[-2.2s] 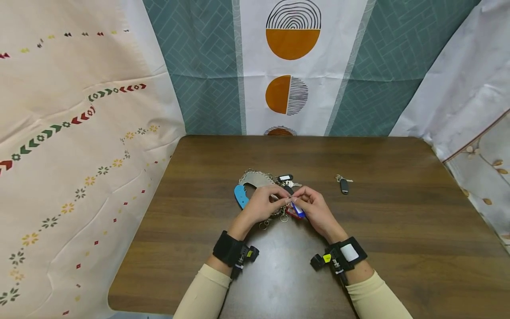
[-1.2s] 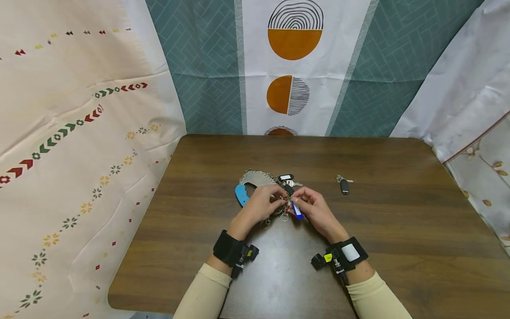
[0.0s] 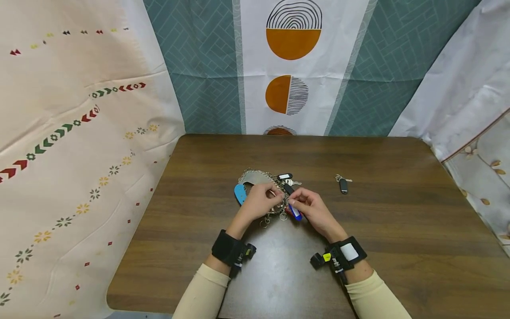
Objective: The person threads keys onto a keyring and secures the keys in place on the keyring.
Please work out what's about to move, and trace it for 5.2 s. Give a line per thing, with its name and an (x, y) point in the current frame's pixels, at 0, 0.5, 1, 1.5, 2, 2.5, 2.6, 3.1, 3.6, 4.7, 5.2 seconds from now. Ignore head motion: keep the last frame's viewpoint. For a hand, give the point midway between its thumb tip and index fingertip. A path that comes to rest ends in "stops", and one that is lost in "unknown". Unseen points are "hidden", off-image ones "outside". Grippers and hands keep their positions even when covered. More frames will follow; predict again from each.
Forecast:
left hand: (281, 198) (287, 200) (285, 198) (286, 196) (289, 201) stops

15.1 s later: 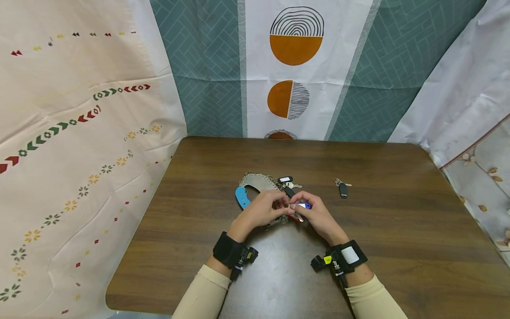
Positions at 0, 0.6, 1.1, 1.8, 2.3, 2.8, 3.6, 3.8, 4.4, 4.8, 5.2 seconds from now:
key with blue tag: (304, 206) (305, 204) (298, 210) (294, 213) stops
key with black tag: (343, 189) (343, 189) (343, 189) (343, 189) (339, 184) (340, 185) (341, 185) (338, 185) (304, 203) (301, 206) (299, 205)
left hand: (289, 210) (288, 210) (285, 205) (284, 209) (279, 206) (283, 221) (281, 217) (280, 207) (279, 197) (278, 194) (275, 203)
right hand: (289, 205) (290, 204) (295, 198) (337, 185) (337, 180) (337, 182) (340, 177) (338, 177) (297, 195) (291, 201) (292, 198)

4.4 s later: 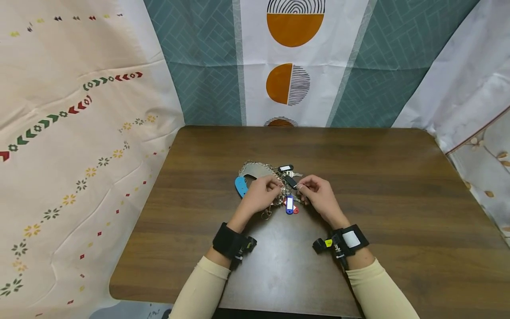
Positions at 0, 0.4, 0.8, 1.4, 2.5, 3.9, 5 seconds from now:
key with black tag: (304, 194) (300, 198) (299, 197) (292, 199) stops
right hand: (297, 185) (291, 192) stops

